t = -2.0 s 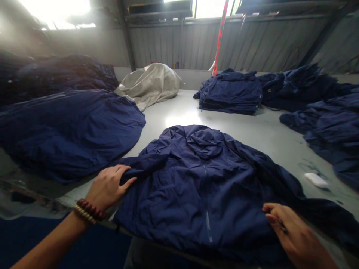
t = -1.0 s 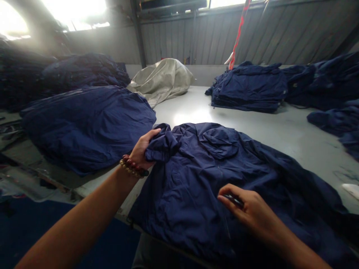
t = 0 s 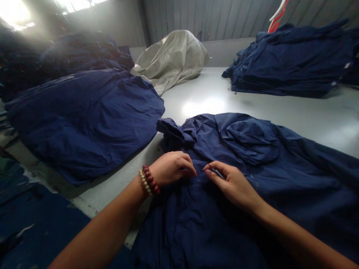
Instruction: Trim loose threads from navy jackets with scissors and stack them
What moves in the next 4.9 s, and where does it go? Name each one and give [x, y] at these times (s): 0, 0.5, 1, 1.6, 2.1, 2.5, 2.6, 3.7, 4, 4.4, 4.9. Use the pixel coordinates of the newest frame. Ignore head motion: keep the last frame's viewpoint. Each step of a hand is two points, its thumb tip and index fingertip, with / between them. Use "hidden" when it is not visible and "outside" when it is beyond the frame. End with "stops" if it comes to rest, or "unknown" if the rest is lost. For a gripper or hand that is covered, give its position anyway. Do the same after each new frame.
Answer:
small metal thread snips: [218, 173] [219, 176] [221, 176] [220, 171] [216, 174] [216, 172] [216, 172] [213, 193] [196, 212] [201, 211] [211, 176]
left hand: [195, 176]/[197, 179] [194, 179]/[195, 177] [200, 182]/[199, 182] [198, 189]/[200, 183] [199, 193]/[202, 183] [195, 179]/[196, 181] [194, 178]/[195, 180] [192, 179]/[192, 180] [191, 176]/[191, 176] [192, 172]/[193, 175] [190, 168]/[191, 173]
right hand: [205, 170]/[203, 173] [206, 174]/[205, 171] [208, 173]/[208, 169] [214, 167]/[213, 169] [210, 171]/[210, 171] [212, 170]/[211, 170] [212, 170]/[211, 170] [208, 198]/[205, 188] [203, 210]/[199, 212] [201, 214]/[200, 210] [212, 178]/[207, 174]

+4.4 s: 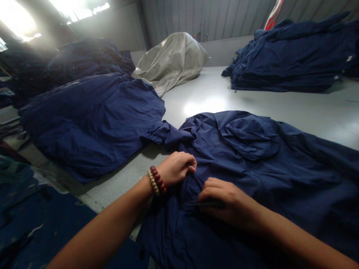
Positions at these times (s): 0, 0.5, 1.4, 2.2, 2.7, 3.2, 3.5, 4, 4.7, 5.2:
small metal thread snips: [201, 205] [210, 172] [211, 173] [211, 173] [201, 188] [201, 192] [201, 192] [205, 181] [205, 175] [208, 172]
left hand: [193, 169]/[193, 172] [190, 165]/[191, 170] [190, 157]/[189, 162] [191, 171]/[192, 174] [186, 170]/[188, 174] [188, 168]/[190, 173] [189, 171]/[191, 175] [188, 171]/[189, 172] [188, 168]/[189, 170] [187, 168]/[190, 170]
right hand: [201, 207]/[200, 204] [211, 173]/[206, 170] [207, 174]/[203, 168] [207, 173]/[203, 170] [202, 191]/[197, 181] [200, 195]/[195, 186] [200, 195]/[195, 186] [203, 183]/[199, 177] [201, 176]/[199, 169] [204, 172]/[202, 165]

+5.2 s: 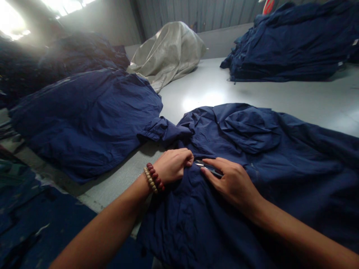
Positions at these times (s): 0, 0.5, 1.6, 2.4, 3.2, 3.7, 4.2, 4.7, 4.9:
navy hooded jacket: [254, 185] [254, 185] [253, 186] [248, 191] [255, 191] stops
small metal thread snips: [208, 167] [207, 167] [203, 168] [207, 171] hidden hidden outside [241, 217] [201, 190]
left hand: [186, 165]/[189, 167] [190, 157]/[189, 161] [190, 157]/[189, 159] [193, 151]/[190, 153] outside outside [293, 251]/[300, 232] [171, 229]/[175, 218] [186, 227]/[185, 216]
right hand: [203, 168]/[201, 160] [204, 169]/[200, 162] [200, 168]/[195, 163] [207, 175]/[199, 166] unknown

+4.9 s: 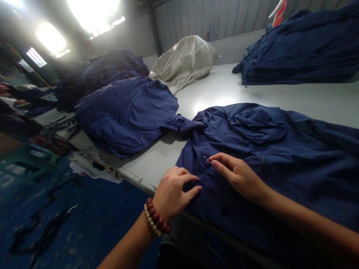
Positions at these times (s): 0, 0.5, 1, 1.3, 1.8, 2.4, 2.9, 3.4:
navy hooded jacket: [259, 172] [259, 172] [259, 172] [259, 172] [262, 173] [262, 172] [276, 169] [276, 169]
small metal thread snips: [213, 160] [213, 159] [214, 162] [213, 166] [214, 188] [219, 187] [338, 107] hidden
left hand: [201, 187]/[200, 181] [203, 188]/[204, 181] [202, 183]/[204, 184] [198, 184]/[201, 186] [192, 182]/[194, 187] [190, 180]/[191, 185] [260, 160]/[252, 163] outside
right hand: [213, 162]/[208, 164] [215, 162]/[210, 166] [216, 164]/[210, 168] [214, 167]/[209, 168] [213, 192]/[208, 185] [217, 188]/[212, 188] [318, 117]/[295, 130] unknown

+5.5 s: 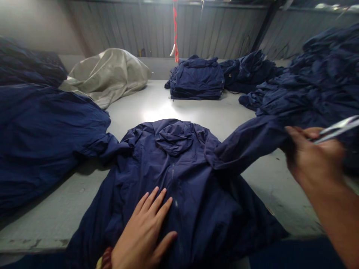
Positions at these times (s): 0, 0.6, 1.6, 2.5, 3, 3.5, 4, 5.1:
navy hooded jacket: [174, 183] [178, 179] [180, 176] [180, 176] [181, 175] [186, 173] [186, 173] [173, 178]
small metal thread snips: [334, 131] [270, 138] [262, 145] [224, 166] [224, 167] [234, 158] [243, 156] [271, 145]
left hand: [174, 228]/[177, 198] [220, 182]/[219, 171] [218, 168]/[216, 168] [214, 161]/[210, 163] [214, 161]/[209, 163] [219, 158]/[210, 161] [238, 154]/[228, 157] [215, 192]/[224, 181]
right hand: [275, 131]/[297, 136] [252, 134]/[259, 139] [245, 142]/[247, 147] [219, 168]/[223, 169] [219, 167]/[222, 169] [223, 160]/[219, 157] [233, 158]/[232, 160] [257, 152]/[268, 154]

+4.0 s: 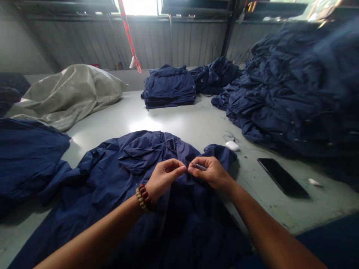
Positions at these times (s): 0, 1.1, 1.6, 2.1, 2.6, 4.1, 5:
navy hooded jacket: [134, 202] [136, 203] [127, 215] [90, 241] [106, 213] [118, 196] [121, 199]
small metal thread snips: [199, 167] [234, 146] [246, 134] [209, 142] [137, 178] hidden [157, 162]
left hand: [189, 167]/[185, 170] [173, 215]/[183, 199] [155, 263]/[163, 213] [119, 239]/[127, 208] [121, 162]/[134, 164] [119, 173]/[137, 170] [121, 173]/[124, 172]
right hand: [186, 172]/[190, 173] [224, 154]/[234, 155] [222, 139]/[238, 137] [176, 151]/[196, 152] [117, 183]/[133, 183] unknown

